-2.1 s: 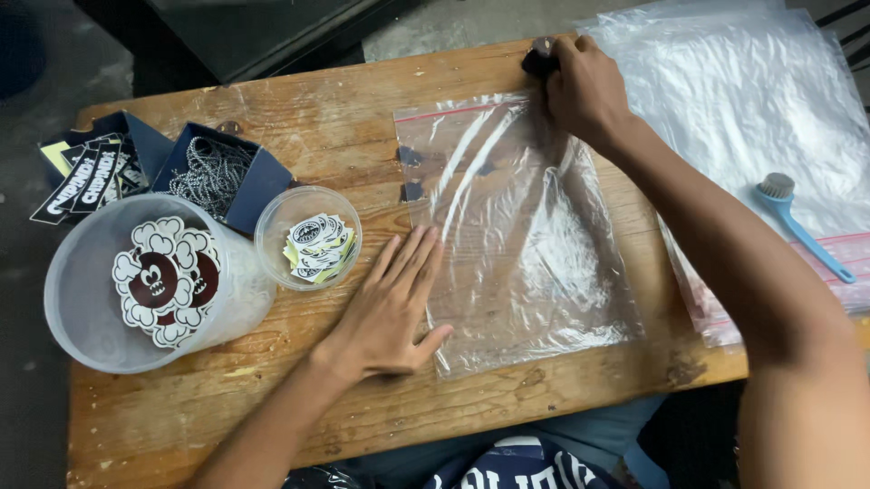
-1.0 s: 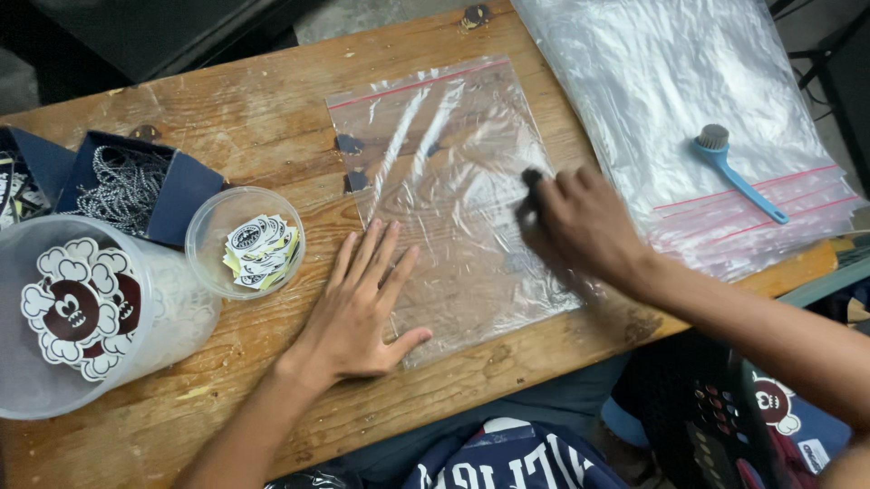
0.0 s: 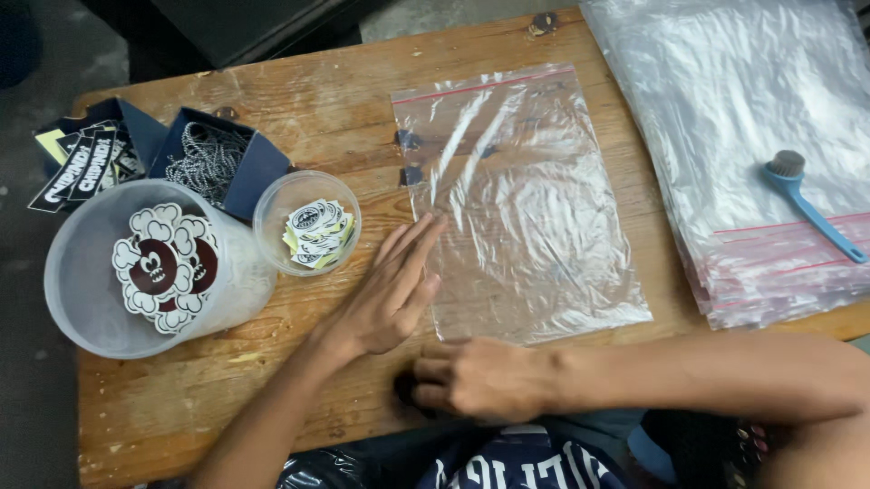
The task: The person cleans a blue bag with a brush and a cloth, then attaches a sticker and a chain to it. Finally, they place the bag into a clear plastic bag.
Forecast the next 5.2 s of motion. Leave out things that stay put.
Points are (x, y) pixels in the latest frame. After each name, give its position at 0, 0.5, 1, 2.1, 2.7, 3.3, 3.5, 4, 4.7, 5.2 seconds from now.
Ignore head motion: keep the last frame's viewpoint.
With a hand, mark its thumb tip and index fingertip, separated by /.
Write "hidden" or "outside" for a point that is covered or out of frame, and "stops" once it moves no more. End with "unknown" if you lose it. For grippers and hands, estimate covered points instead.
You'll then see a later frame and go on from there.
black cloth: (411, 388) (408, 176) (553, 122) (733, 98) stops
clear plastic zip bag: (517, 206) (517, 206) (517, 206) (505, 198) (508, 202) (512, 192) (508, 192) (502, 160) stops
left hand: (436, 277)/(448, 220) (444, 300)/(415, 220) (464, 315)/(479, 271) (540, 284)/(543, 266) (523, 319)/(510, 313) (456, 311)/(446, 295) (487, 342)/(459, 294) (810, 459)/(794, 427) (789, 432)/(811, 400) outside
right hand: (434, 406)/(432, 398) (416, 169)/(398, 155) (566, 109)/(556, 97) (607, 219)/(605, 218) (551, 337)/(557, 300) (629, 276)/(635, 258) (606, 313)/(618, 273) outside outside outside

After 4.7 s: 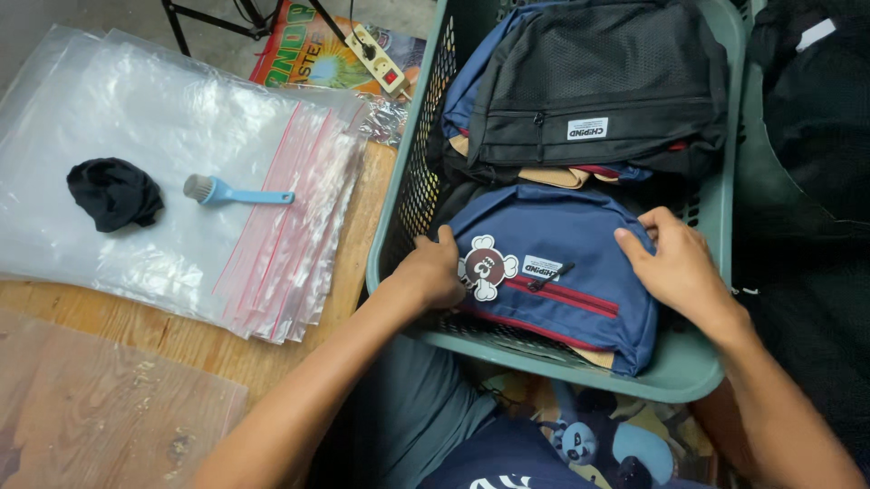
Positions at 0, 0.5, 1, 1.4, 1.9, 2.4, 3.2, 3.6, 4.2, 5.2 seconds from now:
clear plastic zip bag: (102, 414) (102, 414) (102, 414) (102, 414) (102, 414) (102, 414) (102, 431) (74, 429) (33, 450) (24, 467)
blue pouch with red zippers and skull tag: (551, 274) (454, 271) (167, 488) outside outside outside (208, 433) (231, 477) (252, 447) outside
left hand: (454, 294)/(446, 253) (282, 291)/(262, 217) outside outside outside outside outside outside outside outside
right hand: (620, 233)/(635, 233) (583, 178)/(593, 171) (224, 433)/(200, 398) (147, 431)/(186, 399) outside/(78, 476) outside/(88, 488) (177, 425)/(171, 389) (223, 469)/(200, 435) (228, 456)/(201, 424) (167, 424)/(102, 375)

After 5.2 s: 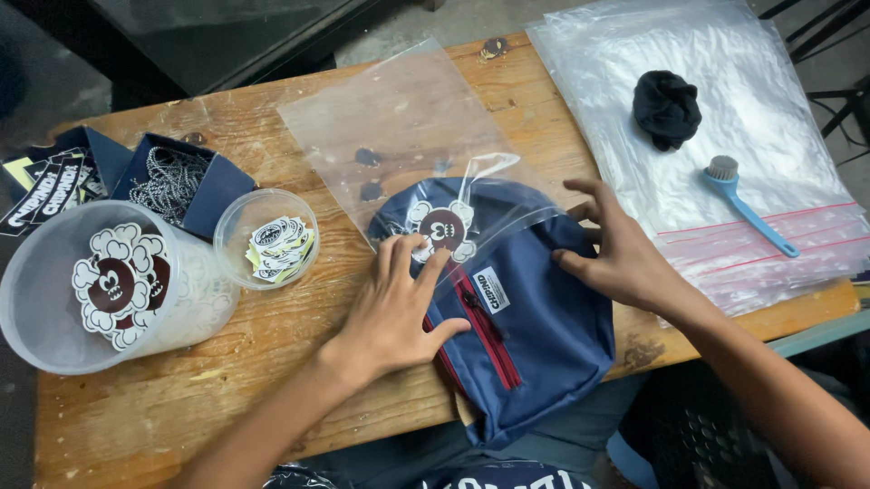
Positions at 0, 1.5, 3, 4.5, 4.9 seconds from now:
clear plastic zip bag: (415, 163) (448, 173) (467, 191) stops
blue pouch with red zippers and skull tag: (503, 306) (463, 203) (465, 188) stops
left hand: (465, 325)/(444, 255) (438, 326)/(429, 271) (455, 311)/(451, 248) (177, 217)/(209, 162) (452, 330)/(452, 280)
right hand: (558, 259)/(566, 191) (549, 269)/(555, 246) (464, 270)/(476, 187) (276, 235)/(282, 230) (500, 234)/(477, 230)

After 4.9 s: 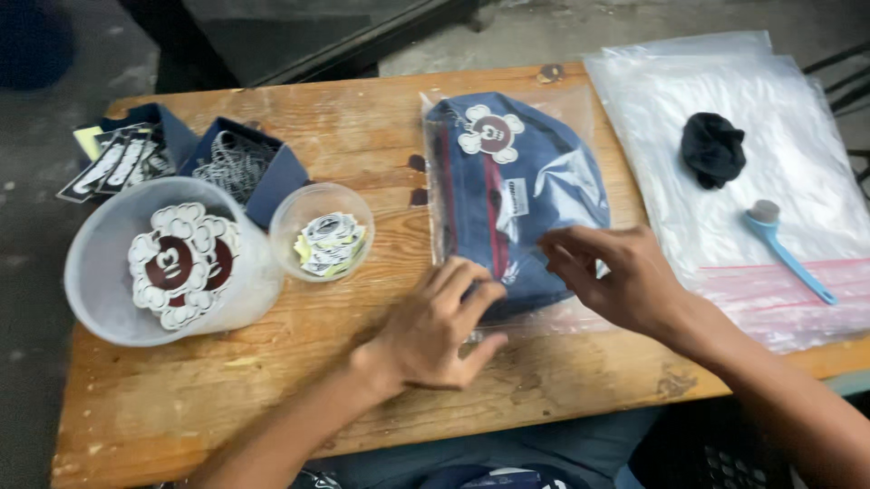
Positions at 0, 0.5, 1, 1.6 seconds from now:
small black-and-white logo sticker: (601, 269) (534, 335) (490, 222) (474, 196)
left hand: (500, 340)/(506, 291) (491, 321)/(497, 303) (503, 281)/(506, 282) (492, 324)/(497, 294)
right hand: (556, 250)/(535, 244) (546, 380)/(532, 337) (485, 308)/(487, 245) (484, 298)/(497, 233)

